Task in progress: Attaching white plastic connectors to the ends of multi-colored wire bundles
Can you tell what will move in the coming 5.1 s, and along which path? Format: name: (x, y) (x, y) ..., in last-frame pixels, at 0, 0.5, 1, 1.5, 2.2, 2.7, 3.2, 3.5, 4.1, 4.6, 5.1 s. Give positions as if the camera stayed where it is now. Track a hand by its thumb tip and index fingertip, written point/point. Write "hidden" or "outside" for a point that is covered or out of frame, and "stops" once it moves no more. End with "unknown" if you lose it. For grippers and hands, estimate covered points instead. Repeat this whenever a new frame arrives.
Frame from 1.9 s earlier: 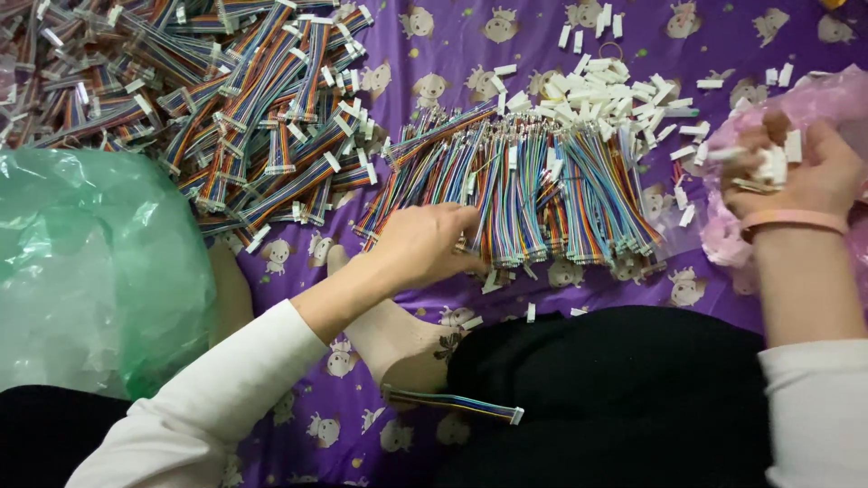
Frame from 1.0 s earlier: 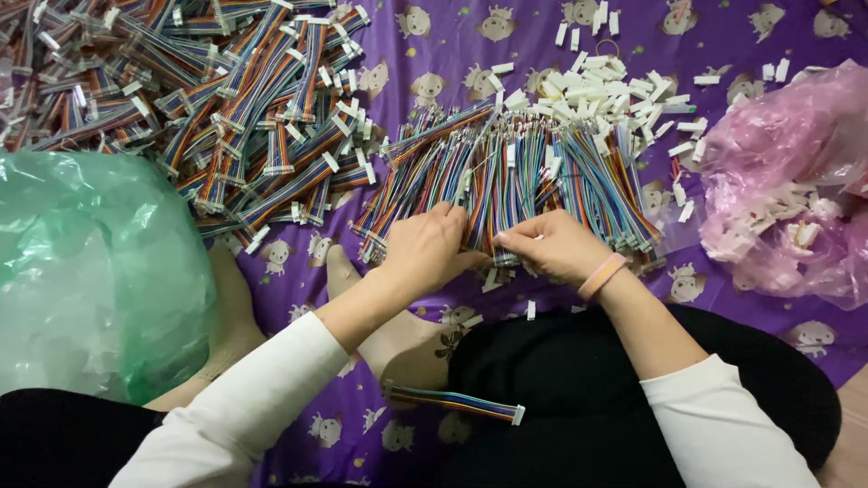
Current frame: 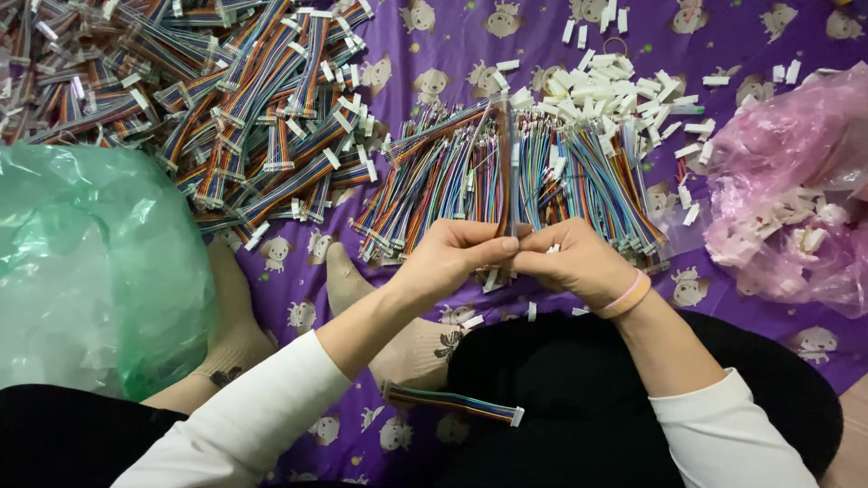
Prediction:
handful of white plastic connectors: (553, 251) (540, 263) (548, 265) (565, 236) (560, 239) (564, 237) (561, 237) (562, 237) (542, 252) (551, 261) (563, 256)
multi-colored wire bundle: (507, 179) (476, 205) (479, 216) (476, 285) (467, 289) (466, 284) (461, 285) (458, 286) (450, 263) (444, 265) (435, 257)
white plastic connector: hidden hidden hidden hidden hidden hidden hidden hidden (521, 213) (503, 223) (514, 236)
left hand: (520, 240)/(529, 244) (482, 170)/(493, 183) (474, 146)/(486, 149) (523, 245)/(524, 247) (518, 245)/(510, 247) (512, 239)/(513, 238) (513, 244)/(512, 247) (521, 246)/(519, 249) (508, 246)/(510, 242) (505, 246)/(509, 241) (500, 253)/(502, 251)
right hand: (510, 261)/(514, 268) (493, 276)/(505, 283) (502, 287)/(511, 296) (515, 210)/(511, 226) (514, 209)/(512, 228) (515, 208)/(516, 233) (514, 213)/(509, 225) (511, 210)/(505, 217) (525, 225)/(500, 200) (518, 233)/(499, 210) (521, 241)/(509, 229)

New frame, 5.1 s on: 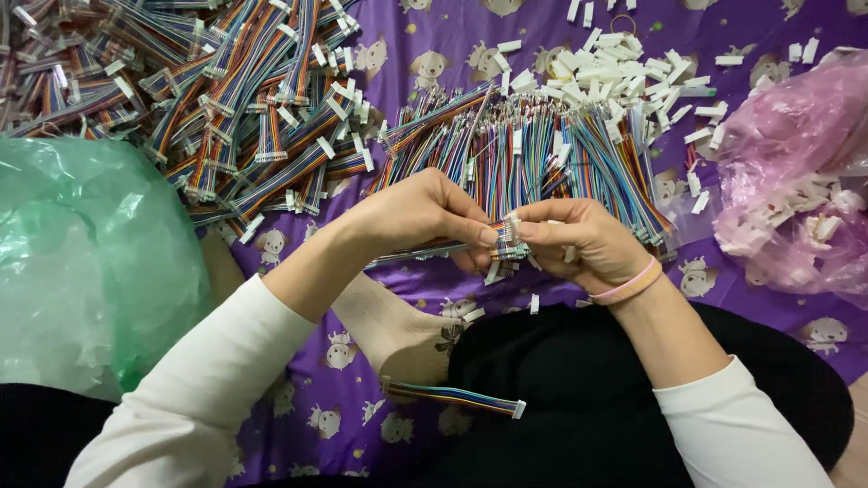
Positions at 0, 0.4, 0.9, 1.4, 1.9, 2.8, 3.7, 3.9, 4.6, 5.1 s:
handful of white plastic connectors: (564, 247) (564, 248) (553, 230) (548, 226) stops
multi-colored wire bundle: (431, 249) (432, 246) (434, 245) (433, 245) (431, 245) (439, 238) (440, 237) (443, 240) (469, 231) (469, 233)
left hand: (498, 245)/(500, 242) (495, 247)/(494, 244) (493, 245)/(490, 247) (494, 238)/(492, 244) (489, 236)/(490, 247) (477, 207)/(482, 217) (483, 206)/(486, 215) (501, 209)/(494, 212) (490, 210)/(488, 231) (489, 209)/(474, 225)
right hand: (520, 231)/(508, 219) (523, 233)/(510, 219) (516, 231)/(508, 221) (504, 230)/(504, 222) (501, 232)/(504, 223) (516, 225)/(511, 214) stops

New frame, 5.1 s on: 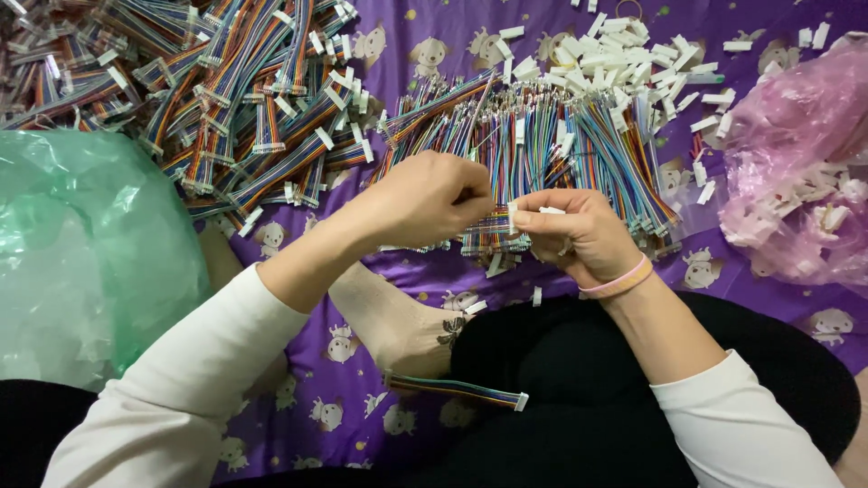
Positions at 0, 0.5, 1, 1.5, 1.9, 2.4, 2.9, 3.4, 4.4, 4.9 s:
handful of white plastic connectors: (553, 216) (554, 215) (551, 218) (555, 215) (554, 213) (577, 212) (568, 223) (571, 243) (547, 231) hidden
multi-colored wire bundle: (472, 225) (479, 221) (474, 223) (482, 213) (479, 210) (363, 144) (232, 70) stops
multi-colored wire bundle: hidden hidden hidden hidden hidden hidden hidden (549, 143) (493, 164) (478, 203)
white plastic connector: (511, 217) (514, 216) (509, 218) (513, 212) (512, 209) (390, 118) (255, 16) stops
left hand: (492, 200)/(476, 217) (492, 218)/(486, 239) (495, 223)/(495, 243) (501, 212)/(489, 230) (491, 220)/(479, 227) (322, 97)/(314, 89) (479, 240)/(485, 232) (512, 183)/(518, 160) (508, 202)/(516, 203) (488, 133)/(498, 148)
right hand: (519, 218)/(512, 212) (511, 216)/(512, 210) (511, 223)/(512, 215) (514, 213)/(512, 205) (514, 211)/(513, 203) (580, 144)/(547, 184) (545, 173)/(525, 188) (535, 217)/(542, 249) (506, 243)/(521, 244) (502, 247)/(501, 258)

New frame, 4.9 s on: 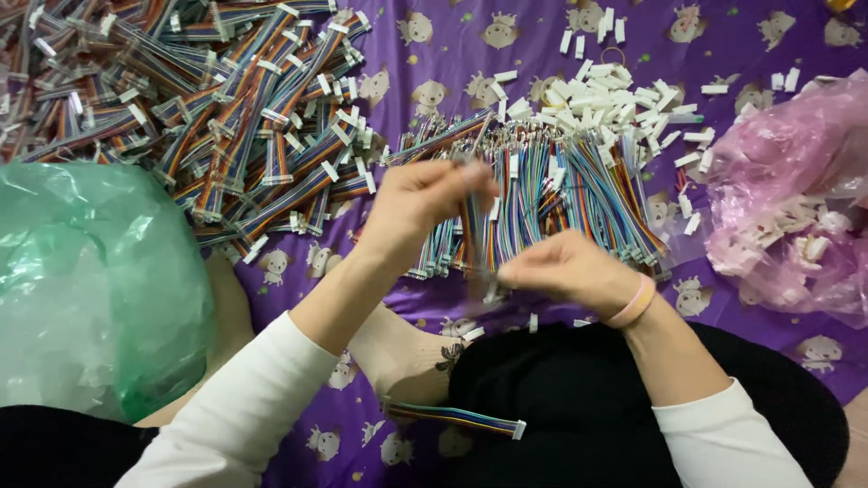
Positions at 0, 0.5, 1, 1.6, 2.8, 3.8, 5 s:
handful of white plastic connectors: hidden hidden hidden hidden (549, 271) (555, 250) (553, 250)
multi-colored wire bundle: (475, 233) (471, 301) (476, 300) (472, 294) (455, 290) (421, 278) (420, 278)
white plastic connector: hidden hidden hidden hidden (511, 227) (508, 251) (505, 252)
left hand: (483, 171)/(493, 183) (514, 253)/(514, 257) (526, 253)/(527, 260) (507, 242)/(511, 249) (507, 265)/(511, 266) (493, 271)/(494, 274) (490, 270)/(490, 274)
right hand: (498, 275)/(497, 286) (515, 226)/(506, 230) (519, 217)/(501, 226) (515, 223)/(509, 226) (518, 228)/(511, 233) (517, 257)/(501, 240) (516, 258)/(505, 242)

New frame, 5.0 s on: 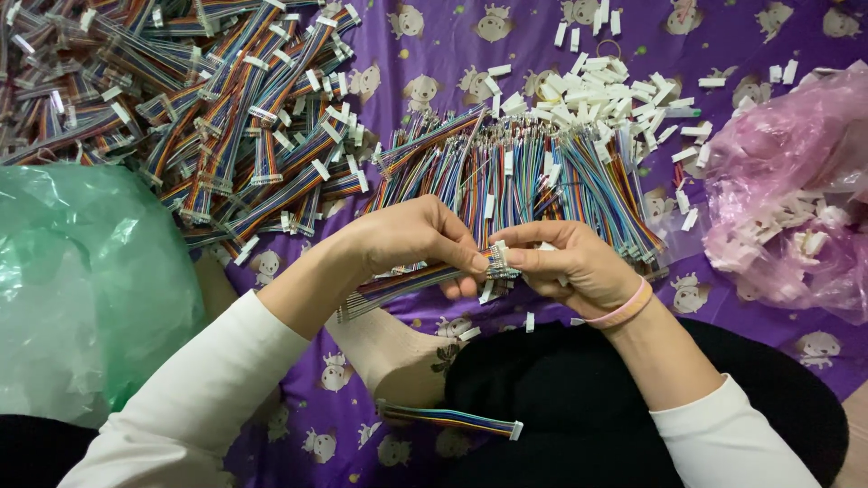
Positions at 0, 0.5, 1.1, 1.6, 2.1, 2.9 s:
handful of white plastic connectors: (549, 251) (545, 250) (540, 250) (536, 251) (546, 241) (586, 224)
multi-colored wire bundle: (414, 282) (411, 279) (417, 282) (439, 270) (471, 241) hidden
left hand: (485, 272)/(485, 277) (483, 269)/(478, 273) (491, 262)/(490, 272) (481, 255)/(480, 272) (487, 236)/(476, 256) (263, 100)/(233, 37)
right hand: (512, 259)/(501, 243) (504, 261)/(499, 242) (494, 256)/(495, 240) (494, 256)/(497, 238) (504, 237)/(502, 225) (592, 170)/(565, 192)

